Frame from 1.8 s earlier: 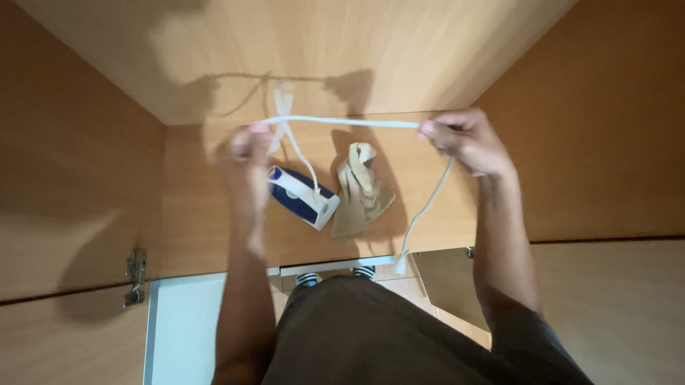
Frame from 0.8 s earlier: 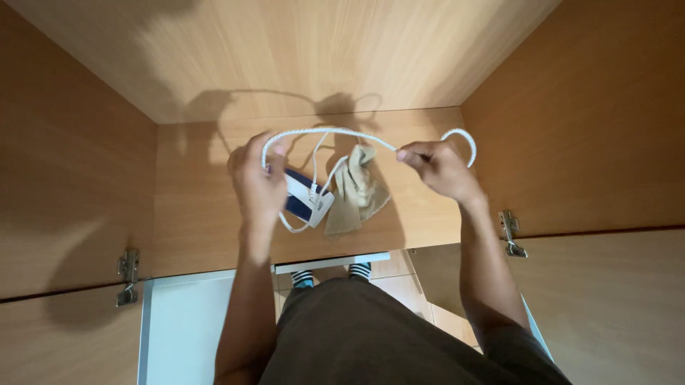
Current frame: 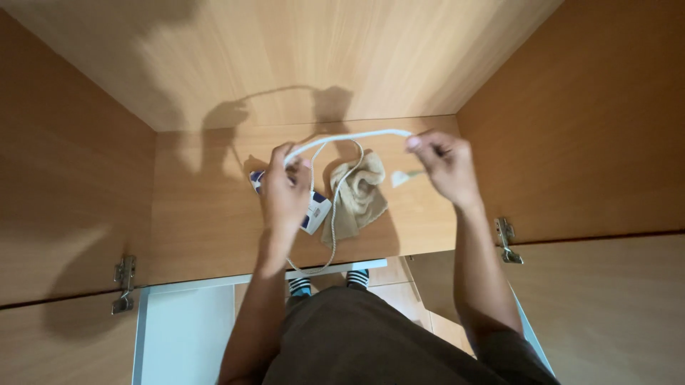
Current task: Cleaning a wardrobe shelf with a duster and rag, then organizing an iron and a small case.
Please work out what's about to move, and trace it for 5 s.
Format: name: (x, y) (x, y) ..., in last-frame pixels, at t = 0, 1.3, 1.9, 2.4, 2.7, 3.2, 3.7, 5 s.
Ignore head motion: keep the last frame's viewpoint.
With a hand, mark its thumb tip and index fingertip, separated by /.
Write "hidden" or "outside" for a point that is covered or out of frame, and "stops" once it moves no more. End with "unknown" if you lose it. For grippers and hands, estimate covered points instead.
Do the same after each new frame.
white iron power cord: (337, 139) (319, 184) (334, 164) (328, 177) (325, 185) (331, 197) (342, 212) (301, 206)
left hand: (305, 160)/(303, 148) (287, 132)/(290, 129) (311, 154)/(332, 170) (290, 153)/(312, 129) (314, 170)/(331, 155) (353, 202)/(346, 212) (344, 216)/(367, 236) (326, 208)/(326, 201)
right hand: (412, 141)/(413, 149) (336, 202)/(328, 202) (376, 146)/(370, 143) (352, 189)/(347, 187) (337, 215)/(328, 215) (363, 220)/(359, 214) (363, 203)/(355, 213) (330, 231)/(346, 239)

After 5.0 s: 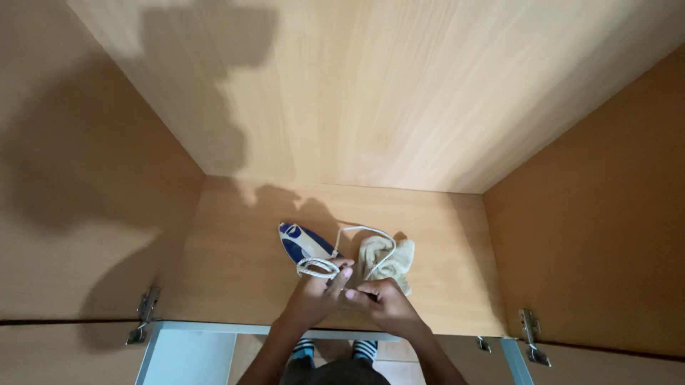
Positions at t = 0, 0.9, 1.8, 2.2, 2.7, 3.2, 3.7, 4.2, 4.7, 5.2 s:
white iron power cord: (324, 266) (378, 284) (332, 237) (358, 252) (325, 235) (328, 228) (348, 264) (344, 280) (347, 280) (361, 254)
left hand: (349, 272)/(349, 265) (352, 243)/(356, 269) (311, 212)/(338, 215) (374, 272)/(377, 245) (292, 202)/(328, 193) (351, 231)/(345, 199) (368, 292)/(358, 282) (355, 273)/(385, 262) (354, 278)/(377, 268) (341, 244)/(345, 240)
right hand: (348, 296)/(363, 307) (377, 302)/(372, 300) (342, 267)/(338, 266) (372, 233)/(375, 228) (350, 257)/(340, 262) (380, 260)/(377, 264) (368, 269)/(360, 259) (366, 273)/(350, 241) (361, 270)/(348, 253) (362, 248)/(355, 231)

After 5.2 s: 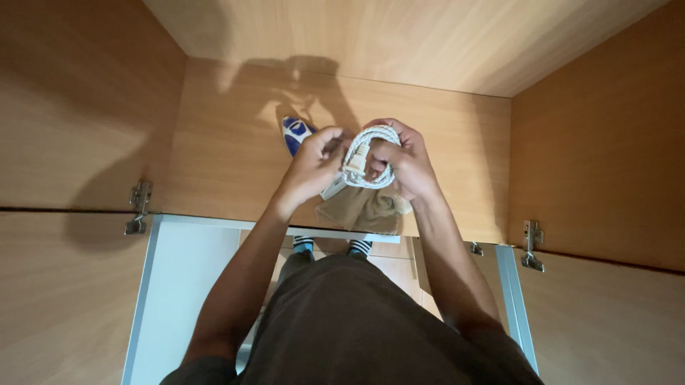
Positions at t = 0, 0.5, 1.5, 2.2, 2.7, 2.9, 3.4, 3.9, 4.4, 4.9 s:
white iron power cord: (371, 156) (354, 137) (362, 162) (360, 154) (367, 165) (366, 164) (374, 164) (365, 171) (367, 173) (362, 169)
left hand: (350, 144)/(354, 140) (338, 135)/(350, 136) (354, 154)/(359, 155) (355, 148)/(357, 140) (363, 157)/(365, 145) (358, 154)/(364, 141) (377, 161)/(375, 152) (365, 169)/(362, 165) (372, 174)/(364, 159) (360, 162)/(354, 152)
right hand: (374, 150)/(367, 130) (360, 145)/(372, 115) (373, 179)/(377, 161) (388, 160)/(397, 148) (405, 152)/(397, 150) (397, 150)/(387, 151) (390, 153)/(407, 128) (378, 152)/(385, 132) (384, 152)/(391, 132) (355, 167)/(366, 160)

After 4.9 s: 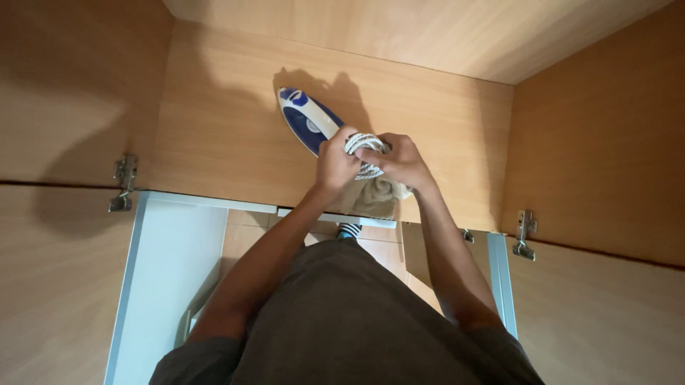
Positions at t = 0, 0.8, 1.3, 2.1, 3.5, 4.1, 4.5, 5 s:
white iron power cord: (366, 154) (371, 157) (364, 158) (362, 157) (357, 153) (375, 156) (364, 158) (352, 162)
left hand: (364, 146)/(358, 136) (364, 142)/(363, 133) (363, 153)/(358, 133) (357, 151)/(359, 145) (350, 142)/(351, 147) (336, 136)/(341, 142) (341, 141)/(357, 157) (338, 159)/(332, 158)
right hand: (360, 152)/(370, 145) (379, 159)/(373, 159) (366, 161)/(365, 155) (372, 154)/(369, 145) (372, 154)/(367, 137) (390, 137)/(377, 136) (389, 135)/(379, 127) (349, 165)/(355, 128)

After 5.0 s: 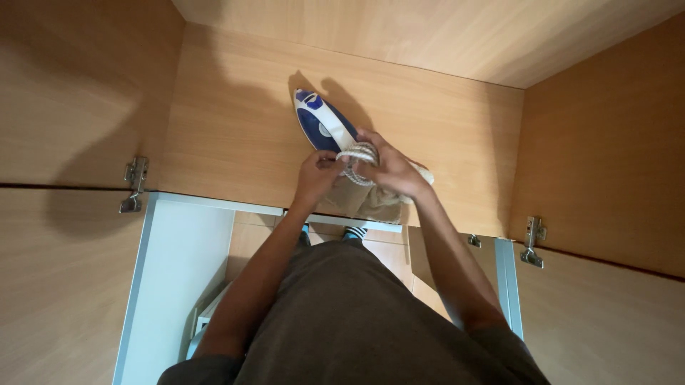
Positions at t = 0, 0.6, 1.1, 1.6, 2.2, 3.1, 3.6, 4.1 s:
blue and white iron: (326, 125) (339, 125) (484, 85) (579, 102) (556, 90) (527, 105) stops
white iron power cord: (359, 163) (399, 164) (429, 165) (473, 121) (486, 125) (492, 144) stops
beige rag: (369, 198) (369, 198) (369, 198) (369, 198) (369, 198) (365, 201) (371, 175) (408, 160)
left hand: (345, 159)/(339, 158) (366, 173)/(351, 159) (424, 154)/(430, 163) (467, 122)/(454, 110) (470, 122)/(469, 111) (419, 118)/(426, 111) (381, 133)/(383, 132) (347, 130)/(350, 129)
right hand: (355, 166)/(363, 129) (345, 160)/(356, 139) (439, 144)/(455, 133) (502, 129)/(518, 116) (507, 130)/(513, 120) (414, 175)/(433, 157) (398, 171)/(411, 149) (419, 149)/(445, 138)

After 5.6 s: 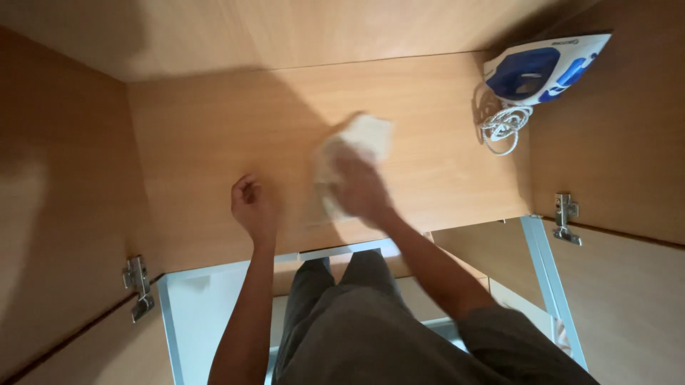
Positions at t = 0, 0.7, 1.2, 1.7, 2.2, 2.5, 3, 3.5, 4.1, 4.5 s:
beige rag: (350, 164) (332, 161) (217, 167) (185, 110) (355, 112) (442, 181) (488, 166) (438, 166) (399, 172) (343, 115)
left hand: (256, 185)/(252, 177) (250, 186)/(231, 171) (184, 221)/(172, 206) (182, 247)/(168, 235) (295, 201)/(292, 183) (390, 201)/(396, 182) (409, 209)/(415, 191) (416, 198)/(413, 172) (367, 202)/(373, 173) (319, 161)/(300, 125)
right hand: (328, 183)/(330, 152) (305, 186)/(305, 152) (189, 202)/(178, 172) (167, 123)/(158, 100) (336, 124)/(348, 97) (438, 184)/(457, 166) (510, 166)/(533, 149) (449, 170)/(462, 141) (391, 187)/(396, 157) (334, 124)/(334, 93)

